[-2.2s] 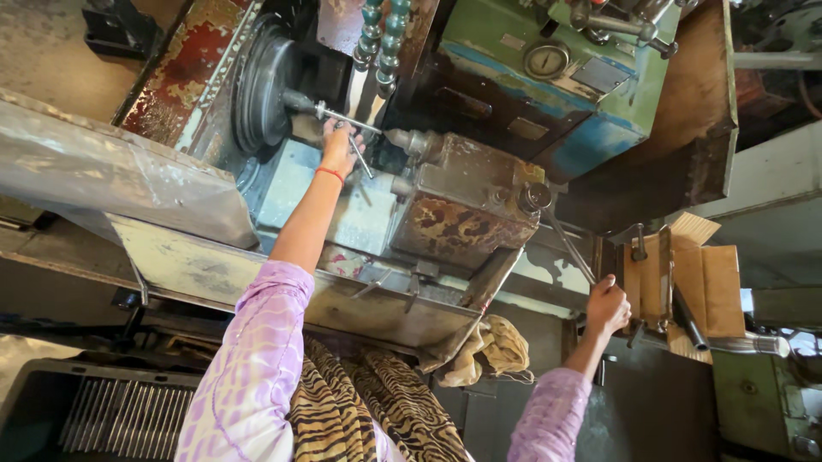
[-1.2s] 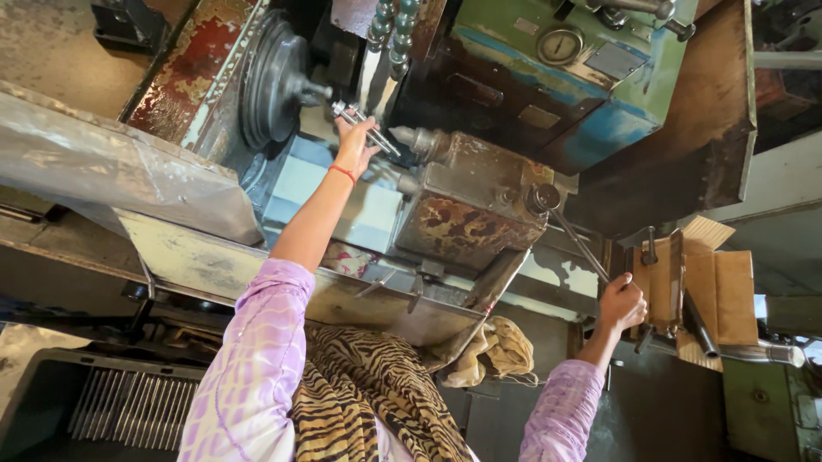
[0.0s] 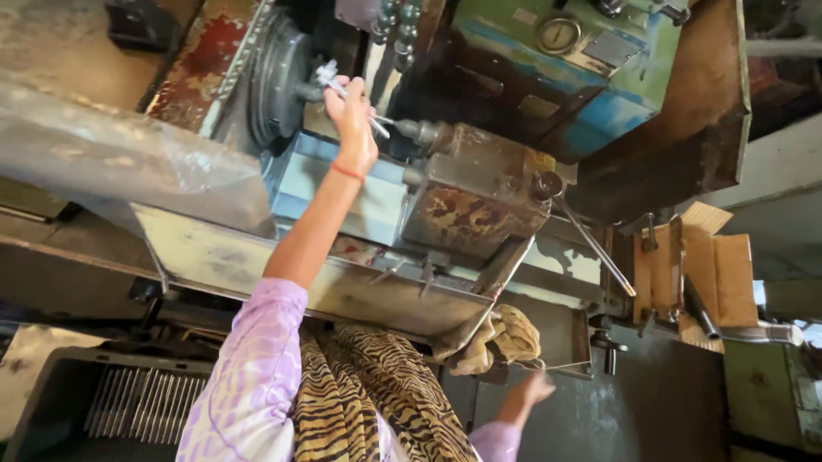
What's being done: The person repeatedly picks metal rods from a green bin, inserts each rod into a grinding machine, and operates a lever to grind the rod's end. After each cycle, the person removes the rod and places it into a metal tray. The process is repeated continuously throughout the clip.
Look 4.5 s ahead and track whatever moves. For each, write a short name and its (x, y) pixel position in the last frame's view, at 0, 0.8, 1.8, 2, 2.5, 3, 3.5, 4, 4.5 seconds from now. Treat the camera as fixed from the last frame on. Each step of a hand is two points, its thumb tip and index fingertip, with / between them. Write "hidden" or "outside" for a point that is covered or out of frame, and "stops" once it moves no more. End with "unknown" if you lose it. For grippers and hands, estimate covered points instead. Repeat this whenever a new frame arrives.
steel rod: (360, 109) (169, 347) outside (111, 419) (66, 446) hidden hidden hidden hidden
metal ring clamp with screw handle: (327, 74) (169, 341) outside (65, 420) (246, 414) (219, 437) outside outside outside
left hand: (358, 84)/(347, 83) (193, 333)/(168, 336) (64, 428)/(85, 438) (115, 409)/(119, 411) (90, 431)/(97, 431) outside outside outside outside
right hand: (555, 356)/(552, 365) (344, 356)/(343, 358) (83, 443)/(87, 426) (106, 419)/(114, 405) (278, 422)/(284, 409) (249, 437)/(252, 425) outside outside (233, 436)/outside

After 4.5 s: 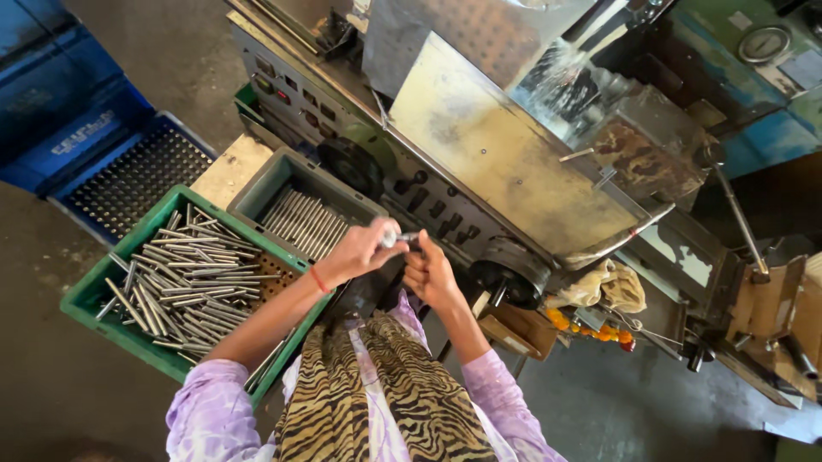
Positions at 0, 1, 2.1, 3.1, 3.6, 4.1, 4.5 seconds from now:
steel rod: (383, 244) (383, 234) (417, 256) (410, 255) (430, 264) (419, 275) (432, 260)
metal ring clamp with screw handle: (392, 237) (390, 225) (421, 249) (414, 248) (434, 257) (437, 249) (452, 234)
left hand: (405, 253)/(397, 236) (401, 228)/(394, 215) (437, 256)/(429, 248) (440, 258)/(428, 256) (457, 274)/(446, 270) (453, 257)/(449, 253) (473, 241)/(464, 242)
right hand: (427, 230)/(420, 255) (420, 235)/(421, 229) (435, 232)/(440, 225) (440, 275)/(450, 266) (458, 288)/(464, 279) (462, 299)/(476, 297) (482, 271)/(503, 277)

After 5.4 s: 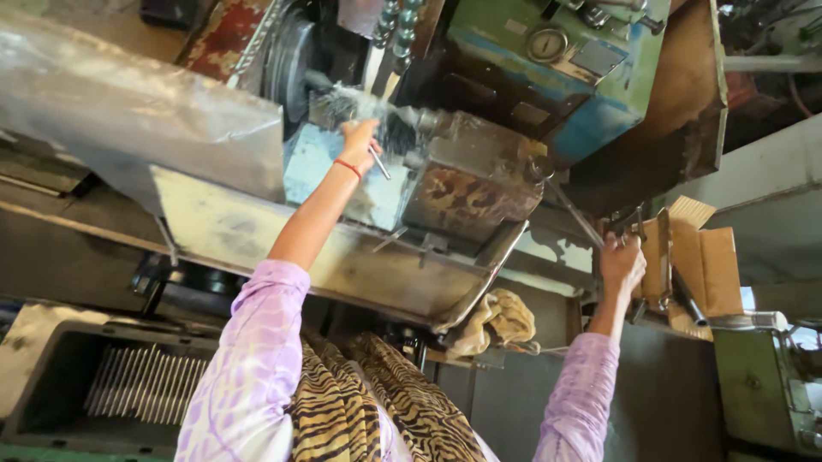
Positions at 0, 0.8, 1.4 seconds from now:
steel rod: (378, 160) (379, 137) (390, 103)
metal ring clamp with screw handle: (353, 126) (362, 106) (370, 84)
metal ring clamp with screw handle: hidden (343, 95) (356, 83)
left hand: (379, 111)/(365, 116) (377, 96)/(366, 88) (390, 90)/(372, 78)
right hand: (611, 229)/(627, 230) (619, 239)/(612, 254) (624, 236)/(616, 252)

